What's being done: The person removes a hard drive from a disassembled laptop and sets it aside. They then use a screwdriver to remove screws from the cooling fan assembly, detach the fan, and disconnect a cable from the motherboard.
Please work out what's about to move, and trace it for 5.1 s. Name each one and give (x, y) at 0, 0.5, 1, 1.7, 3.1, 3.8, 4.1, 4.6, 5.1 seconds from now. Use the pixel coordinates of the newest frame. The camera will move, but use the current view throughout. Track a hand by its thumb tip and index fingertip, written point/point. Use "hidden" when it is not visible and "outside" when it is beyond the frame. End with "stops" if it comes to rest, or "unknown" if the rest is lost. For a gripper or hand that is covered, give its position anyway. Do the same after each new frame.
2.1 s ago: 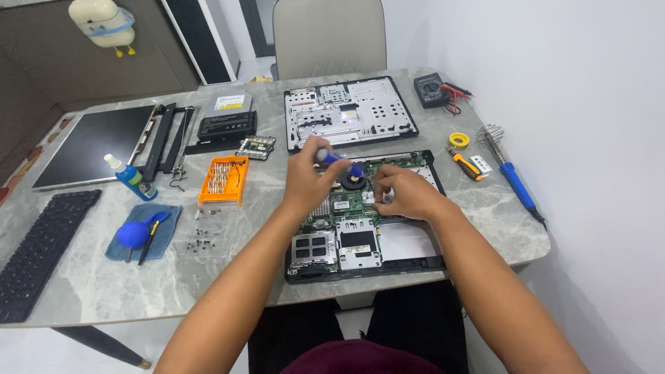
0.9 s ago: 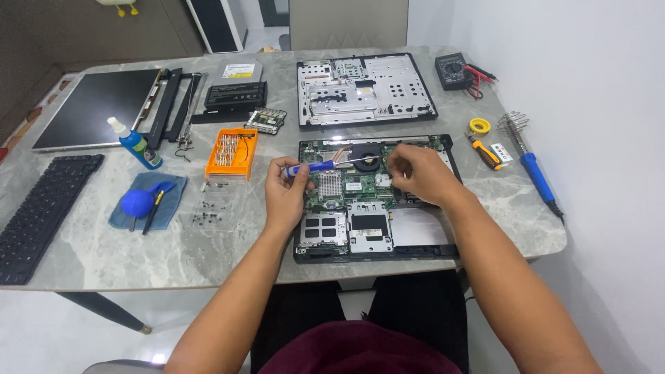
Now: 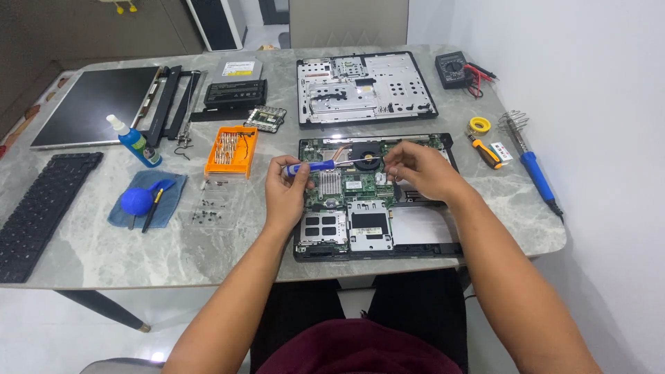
blue-handled screwdriver: (324, 165) (324, 165) (330, 163) (337, 124) (338, 132) stops
left hand: (305, 164)/(296, 163) (305, 164)/(296, 163) (327, 169)/(310, 165) (326, 117)/(315, 104) (324, 128)/(316, 111) stops
right hand: (393, 172)/(387, 163) (395, 179)/(386, 167) (410, 151)/(398, 129) (393, 155)/(391, 149) stops

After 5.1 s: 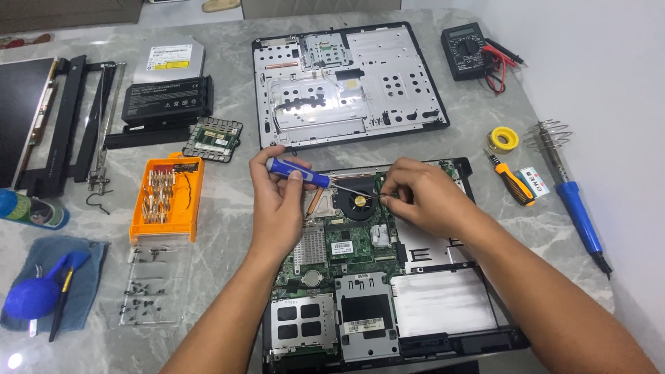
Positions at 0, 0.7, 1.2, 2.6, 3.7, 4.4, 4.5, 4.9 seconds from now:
blue-handled screwdriver: (314, 179) (314, 179) (315, 178) (312, 177) (335, 184) (322, 153) (338, 143) (372, 144)
left hand: (292, 175)/(280, 149) (294, 175)/(279, 149) (294, 174)/(279, 149) (289, 174)/(274, 149) (331, 193)/(318, 172) (312, 152)/(277, 121) (332, 141)/(297, 112) (373, 146)/(362, 103)
right hand: (387, 199)/(384, 196) (386, 202)/(384, 196) (385, 200)/(384, 198) (398, 194)/(391, 190) (400, 177)/(390, 164) (399, 175)/(394, 164) (399, 179)/(396, 164) (418, 174)/(408, 164)

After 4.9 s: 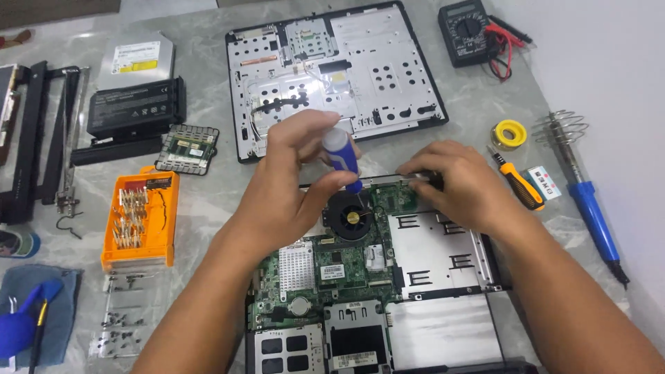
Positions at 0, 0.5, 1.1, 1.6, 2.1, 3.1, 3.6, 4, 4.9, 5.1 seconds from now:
blue-handled screwdriver: (348, 171) (342, 220) outside outside outside (458, 297) (489, 338) (448, 302) (500, 360) (484, 355)
laptop base with exposed motherboard: (374, 285) (381, 288) (389, 330) (392, 326) outside outside outside outside stops
left hand: (349, 173)/(333, 122) (334, 222)/(301, 169) outside/(229, 365) outside/(252, 363) (511, 373)/(538, 308) (470, 305)/(468, 247) (495, 338)/(521, 300) (489, 319)/(463, 291) (505, 354)/(502, 319) (500, 353)/(484, 303)
right hand: (412, 183)/(400, 170) (398, 192)/(408, 184) (470, 264)/(480, 259) (483, 282)/(491, 279) (485, 347)/(493, 346) (490, 312)/(486, 309) (491, 311)/(489, 301) (565, 366)/(570, 315) (531, 356)/(521, 342) (505, 369)/(506, 358)

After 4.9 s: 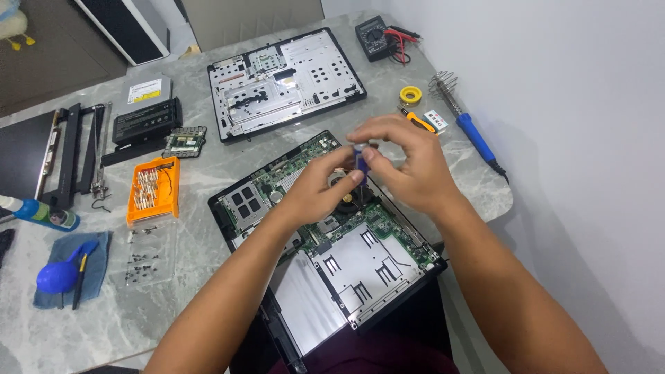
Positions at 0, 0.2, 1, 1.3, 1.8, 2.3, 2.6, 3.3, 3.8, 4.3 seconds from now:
blue-handled screwdriver: (361, 171) (353, 172) (348, 170) (358, 177) (344, 173) (354, 170) (347, 171) (349, 173) (340, 174) (259, 182)
left hand: (370, 176)/(370, 162) (374, 183)/(361, 157) (367, 178)/(357, 157) (364, 174)/(369, 159) (358, 174)/(361, 162) (366, 178)/(367, 155) (373, 182)/(360, 158) (358, 185)/(353, 168) (359, 185)/(340, 165) (270, 183)/(254, 175)
right hand: (361, 149)/(352, 140) (348, 158)/(345, 149) (351, 161)/(347, 150) (352, 161)/(355, 147) (402, 158)/(400, 155) (396, 165)/(394, 162) (395, 168)/(392, 164) (394, 170)/(390, 167) (393, 171)/(389, 168) (367, 207)/(366, 200)

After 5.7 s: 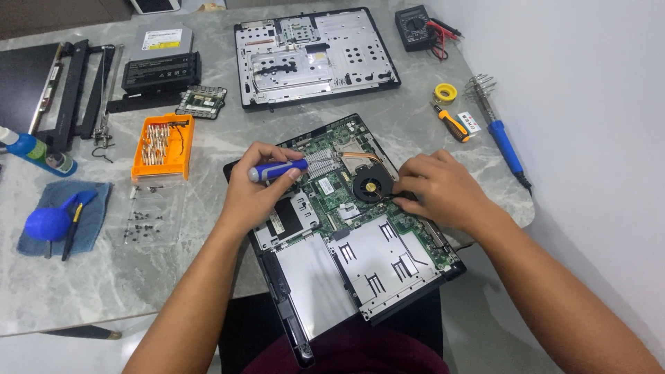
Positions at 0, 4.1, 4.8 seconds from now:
blue-handled screwdriver: (289, 168) (207, 191) (207, 191)
laptop base with exposed motherboard: (343, 226) (373, 196) (339, 199)
metal tweezers: (49, 248) outside (371, 135)
left hand: (302, 171)/(287, 162) outside (367, 140)/(374, 136)
right hand: (397, 199)/(402, 194) (438, 180)/(452, 179) (427, 175)/(438, 174)

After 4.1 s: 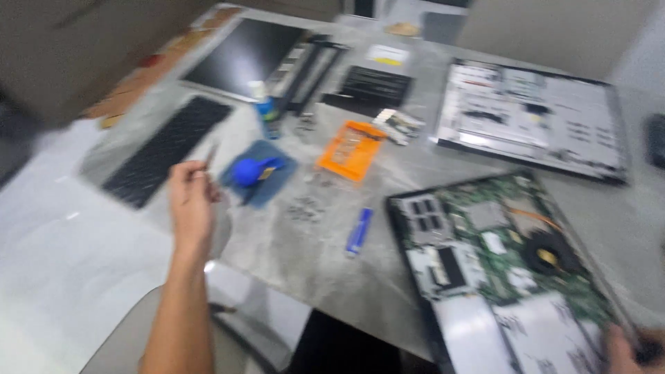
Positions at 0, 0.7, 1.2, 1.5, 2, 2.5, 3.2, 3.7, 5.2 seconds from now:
metal tweezers: (210, 158) (595, 270) hidden hidden hidden hidden hidden hidden hidden
left hand: (201, 174)/(202, 169) (591, 263)/(597, 259) (600, 267)/(593, 264) (601, 270)/(588, 261) (592, 267)/(590, 263) (595, 269)/(595, 263) (600, 269)/(597, 264) (607, 272)/(610, 272) (601, 274)/(597, 267)
right hand: (612, 326)/(634, 337) (645, 340)/(663, 347) (656, 340)/(664, 344) (652, 340)/(661, 340) (648, 339)/(657, 340) (648, 337)/(653, 339) (652, 337)/(656, 340) (653, 338)/(657, 343) (624, 336)/(640, 332)

